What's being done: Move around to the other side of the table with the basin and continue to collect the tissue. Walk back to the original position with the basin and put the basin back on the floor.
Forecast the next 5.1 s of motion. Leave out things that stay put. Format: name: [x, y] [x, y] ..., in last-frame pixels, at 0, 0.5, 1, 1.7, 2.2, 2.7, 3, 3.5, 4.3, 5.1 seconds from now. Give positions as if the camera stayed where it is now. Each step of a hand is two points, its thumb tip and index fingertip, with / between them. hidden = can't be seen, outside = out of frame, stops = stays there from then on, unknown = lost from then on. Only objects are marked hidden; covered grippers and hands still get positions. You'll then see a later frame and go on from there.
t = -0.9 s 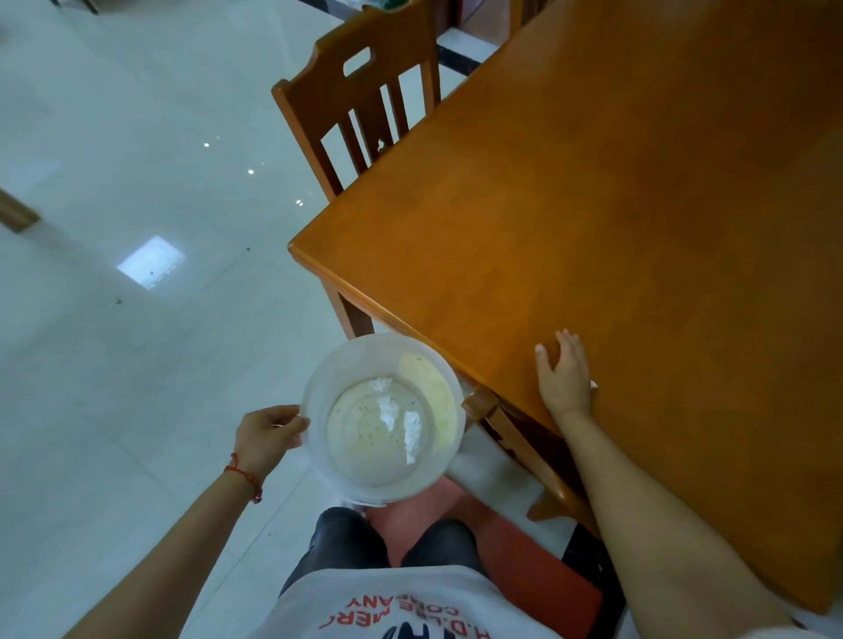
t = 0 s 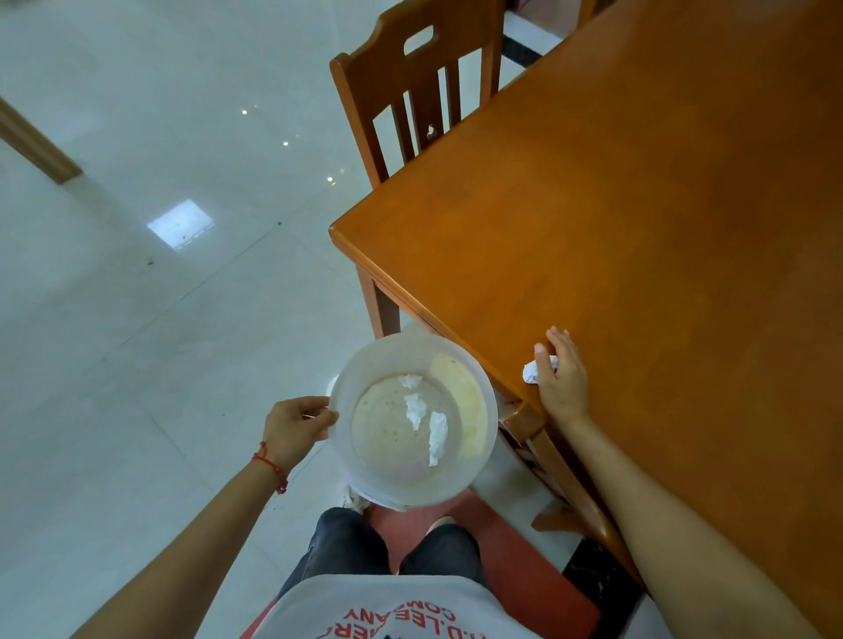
translucent plastic basin: [412, 420] [414, 422] [410, 420] [327, 387] [247, 370] [218, 340] [206, 310] [159, 238] [225, 105] [309, 34]
crumpled white tissue: [537, 370] [484, 373] [423, 389] [343, 355] [253, 335] [215, 309] [203, 285] [163, 214] [235, 91] [323, 25]
left hand: [333, 412]/[337, 404] [334, 415]/[337, 406] [328, 418]/[335, 409] [249, 405]/[254, 395] [169, 392]/[177, 383] [144, 377]/[145, 376] [137, 344]/[137, 345] [91, 258]/[97, 254] [174, 105]/[178, 108] [274, 14]/[279, 19]
right hand: [537, 344]/[545, 327] [462, 345]/[453, 326] [454, 350]/[442, 333] [388, 342]/[398, 322] [319, 346]/[321, 342] [279, 302]/[281, 295] [268, 274]/[271, 269] [220, 218]/[225, 217] [275, 99]/[281, 102] [344, 47]/[353, 52]

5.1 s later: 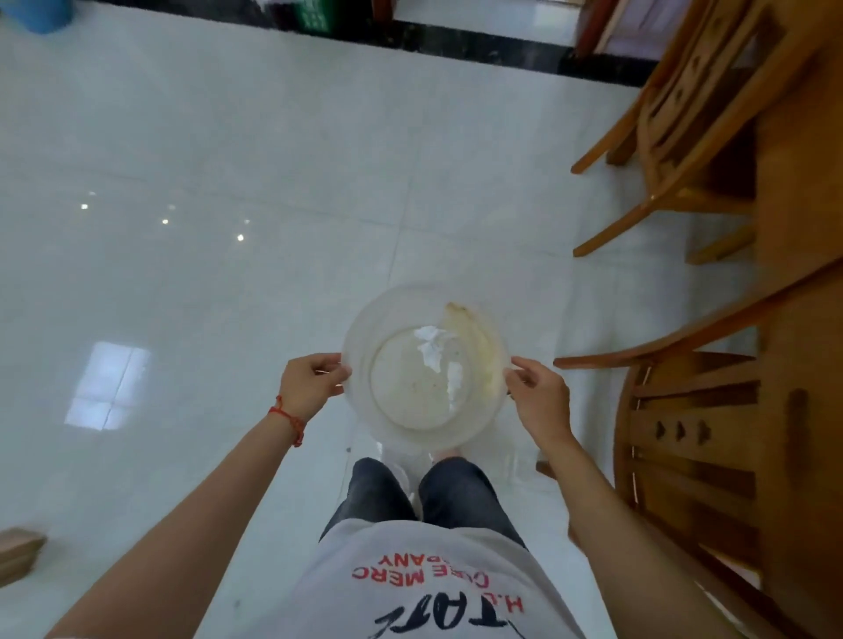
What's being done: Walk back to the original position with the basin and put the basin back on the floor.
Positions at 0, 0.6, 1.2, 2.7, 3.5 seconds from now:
translucent plastic basin: [425, 368] [530, 257] [572, 207] [564, 278] [563, 281]
crumpled white tissue: [436, 339] [547, 233] [600, 201] [578, 276] [577, 279]
left hand: [349, 368]/[348, 358] [467, 226]/[464, 222] [535, 158]/[534, 159] [543, 251]/[544, 247] [544, 258]/[542, 251]
right hand: [509, 371]/[510, 357] [602, 284]/[605, 282] [617, 256]/[617, 259] [581, 310]/[583, 313] [573, 310]/[577, 314]

